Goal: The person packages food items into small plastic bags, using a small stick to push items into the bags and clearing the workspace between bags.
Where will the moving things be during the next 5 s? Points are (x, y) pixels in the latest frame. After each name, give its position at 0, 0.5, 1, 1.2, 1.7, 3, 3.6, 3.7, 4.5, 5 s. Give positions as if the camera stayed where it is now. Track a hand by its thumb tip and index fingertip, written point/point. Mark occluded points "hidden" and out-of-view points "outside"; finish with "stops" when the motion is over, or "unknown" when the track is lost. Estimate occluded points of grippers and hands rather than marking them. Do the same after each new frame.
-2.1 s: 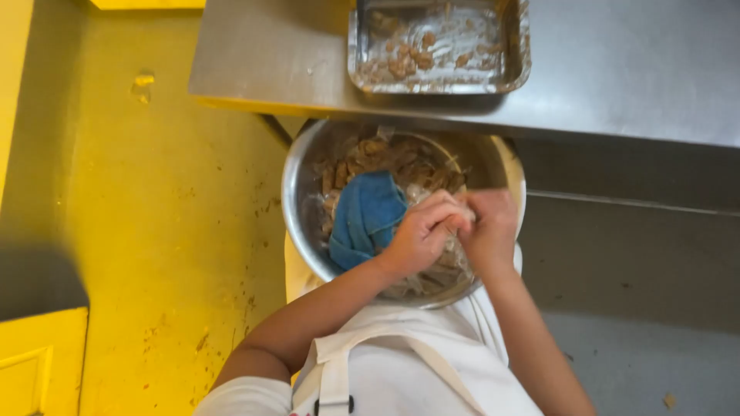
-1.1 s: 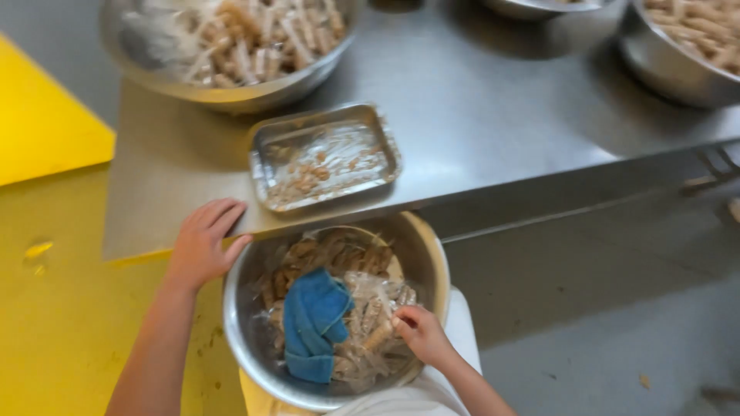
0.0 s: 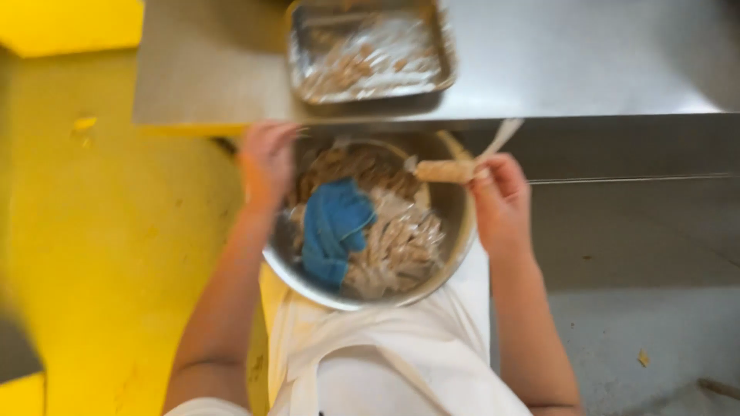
blue cloth: (334, 229) (334, 229) (334, 229) (334, 229) (334, 229) (334, 229) (369, 252) (367, 247) (308, 204) (308, 204)
small sausage in clear plastic bag: (444, 171) (427, 200) (421, 237) (407, 246) (401, 244) (377, 275) (370, 255) (367, 253) (402, 188) hidden
left hand: (288, 133)/(295, 128) (425, 193)/(427, 190) (263, 70)/(264, 53) (364, 191)/(378, 183) (401, 243)/(405, 245) (370, 241)/(372, 245) (378, 256)/(380, 253) (369, 253)/(371, 253) (394, 212)/(404, 196) (413, 176)/(404, 145)
right hand: (477, 171)/(475, 167) (441, 190)/(441, 187) (443, 228)/(439, 229) (426, 240)/(423, 235) (406, 245)/(404, 245) (380, 255)/(375, 257) (382, 264)/(373, 260) (377, 265)/(372, 269) (432, 244)/(432, 225) (414, 252)/(410, 239)

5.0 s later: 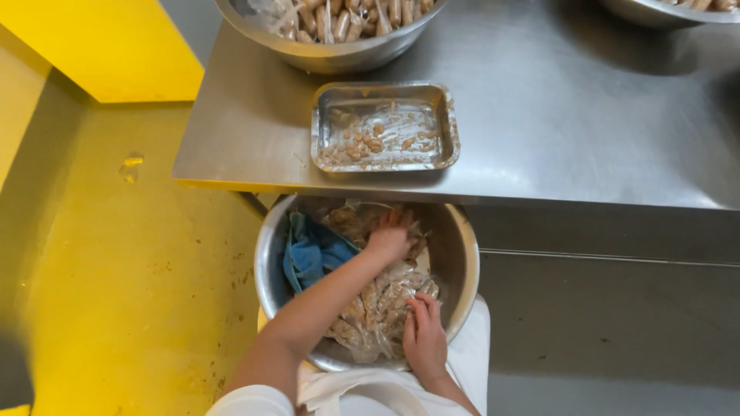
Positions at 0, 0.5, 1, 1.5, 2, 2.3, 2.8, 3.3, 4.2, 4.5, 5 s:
small sausage in clear plastic bag: hidden (413, 245) (398, 309) (396, 285) (406, 266) (395, 284) (376, 308) (396, 312) (470, 284) (438, 285) (422, 288)
left hand: (417, 239)/(411, 210) (409, 248)/(414, 234) (389, 315)/(393, 306) (408, 305)/(401, 257) (404, 267)/(413, 244) (398, 251)/(408, 255) (347, 208)/(356, 232) (388, 297)/(403, 274) (355, 147)/(381, 134) (301, 184)/(319, 140) (289, 188)/(317, 161)
right hand: (411, 316)/(408, 302) (403, 317)/(399, 313) (411, 330)/(404, 296) (410, 289)/(396, 281) (406, 260)/(398, 258) (398, 260)/(390, 260) (385, 284)/(370, 281) (392, 286)/(381, 281) (478, 265)/(463, 272) (443, 266)/(431, 274) (423, 285)/(416, 285)

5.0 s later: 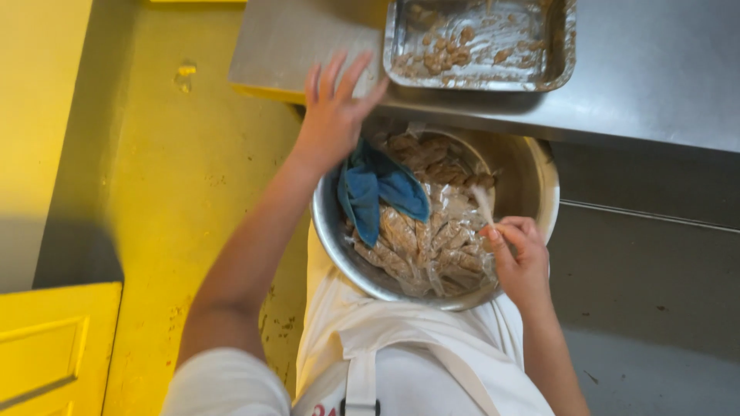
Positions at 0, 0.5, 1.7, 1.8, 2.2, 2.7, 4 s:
small sausage in clear plastic bag: (490, 235) (444, 198) (496, 207) (498, 196) (498, 185) (477, 205) (436, 261)
left hand: (352, 108)/(388, 77) (450, 213)/(462, 232) (352, 113)/(357, 86) (352, 107)/(358, 94) (477, 180)/(487, 174) (378, 78)/(399, 71) (432, 255)/(437, 250)
right hand: (493, 232)/(483, 231) (474, 193)/(470, 194) (523, 217)/(517, 218) (527, 203)/(523, 207) (522, 189)/(516, 192) (509, 210)/(506, 212) (442, 256)/(445, 250)

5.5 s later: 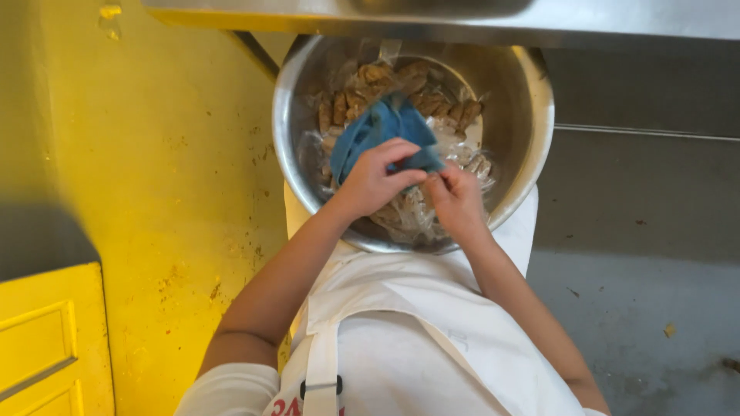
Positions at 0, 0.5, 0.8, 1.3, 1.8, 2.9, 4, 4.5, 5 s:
blue cloth: (382, 136) (375, 124) (342, 127) stops
small sausage in clear plastic bag: (425, 176) (411, 156) hidden hidden hidden hidden hidden hidden hidden
small sausage in clear plastic bag: hidden hidden (459, 121) (431, 134) (431, 184) (536, 189) (426, 191) (447, 176) (440, 178)
left hand: (425, 171)/(423, 154) (375, 109)/(360, 73) (426, 111)/(436, 88) (435, 132)/(437, 128) (413, 55)/(425, 84) (409, 7)/(406, 9) (436, 131)/(440, 142) (443, 161)/(443, 159) (433, 175)/(433, 169)
right hand: (429, 172)/(422, 182) (417, 136)/(407, 132) (451, 136)/(460, 127) (445, 119)/(435, 113) (442, 145)/(434, 157) (539, 173)/(526, 187) (440, 169)/(441, 162) (453, 162)/(449, 156) (443, 173)/(453, 164)

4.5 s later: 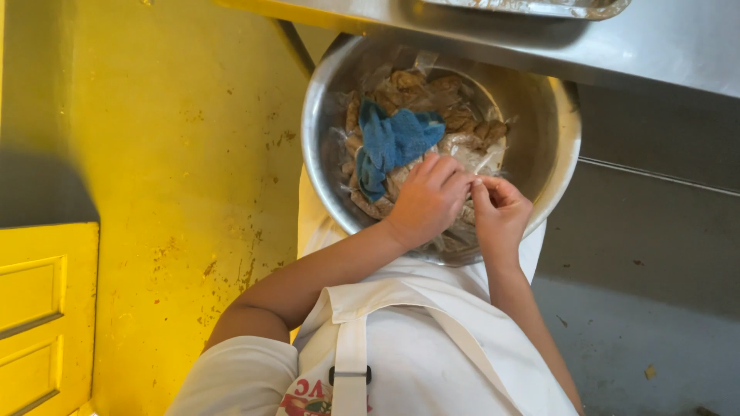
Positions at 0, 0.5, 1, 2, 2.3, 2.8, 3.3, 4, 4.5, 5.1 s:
blue cloth: (393, 141) (393, 141) (393, 141) (416, 154) (394, 112) (380, 129) stops
small sausage in clear plastic bag: (469, 196) (461, 197) (461, 192) (407, 154) (438, 137) hidden hidden hidden hidden hidden
small sausage in clear plastic bag: hidden hidden hidden hidden hidden (460, 165) (494, 153) (463, 191) (478, 165) (583, 206)
left hand: (469, 181)/(469, 180) (455, 193)/(456, 187) (458, 185)/(458, 185) (399, 144)/(386, 154) (433, 142)/(415, 88) (476, 79)/(490, 38) (508, 130)/(515, 130) (453, 66)/(460, 86) (471, 159)/(489, 141) outside
right hand: (476, 183)/(473, 177) (464, 193)/(475, 185) (463, 186)/(458, 181) (413, 179)/(407, 176) (469, 118)/(453, 109) (469, 161)/(471, 165) (497, 162)/(490, 145) (480, 156)/(472, 166) (479, 153)/(473, 162) (585, 191)/(565, 199)

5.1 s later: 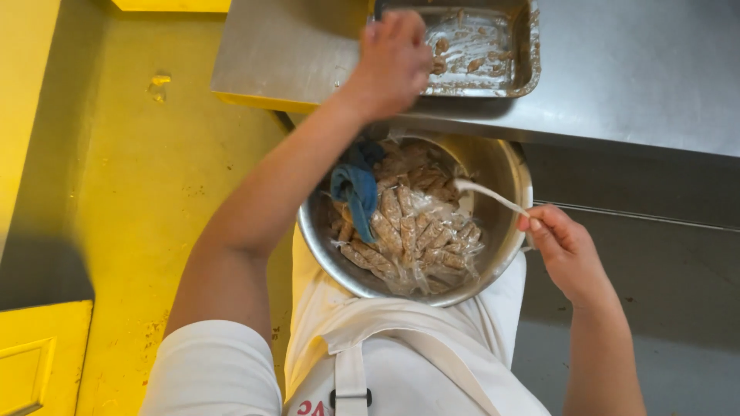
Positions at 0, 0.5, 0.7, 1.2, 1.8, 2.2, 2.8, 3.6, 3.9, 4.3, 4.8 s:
blue cloth: (356, 191) (356, 191) (356, 191) (356, 191) (356, 191) (356, 191) (390, 198) (369, 170) stops
small sausage in clear plastic bag: (530, 235) (425, 187) (423, 191) (431, 231) (417, 243) (405, 245) (390, 179) hidden hidden hidden hidden
small sausage in clear plastic bag: hidden hidden hidden hidden hidden hidden hidden hidden (450, 200) (457, 221) (435, 213)
left hand: (420, 86)/(425, 76) (426, 196)/(434, 199) (417, 195)/(425, 206) (425, 225)/(428, 218) (416, 238)/(418, 231) (402, 199)/(402, 193) (400, 187)/(397, 181) unknown
right hand: (529, 223)/(514, 230) (428, 199)/(435, 200) (440, 184)/(434, 188) (435, 221)/(433, 218) (418, 238)/(418, 233) (412, 224)/(406, 224) (407, 193)/(402, 196) (409, 260)/(412, 255) (455, 195)/(455, 196) (462, 193)/(459, 192) (439, 224)/(427, 226)

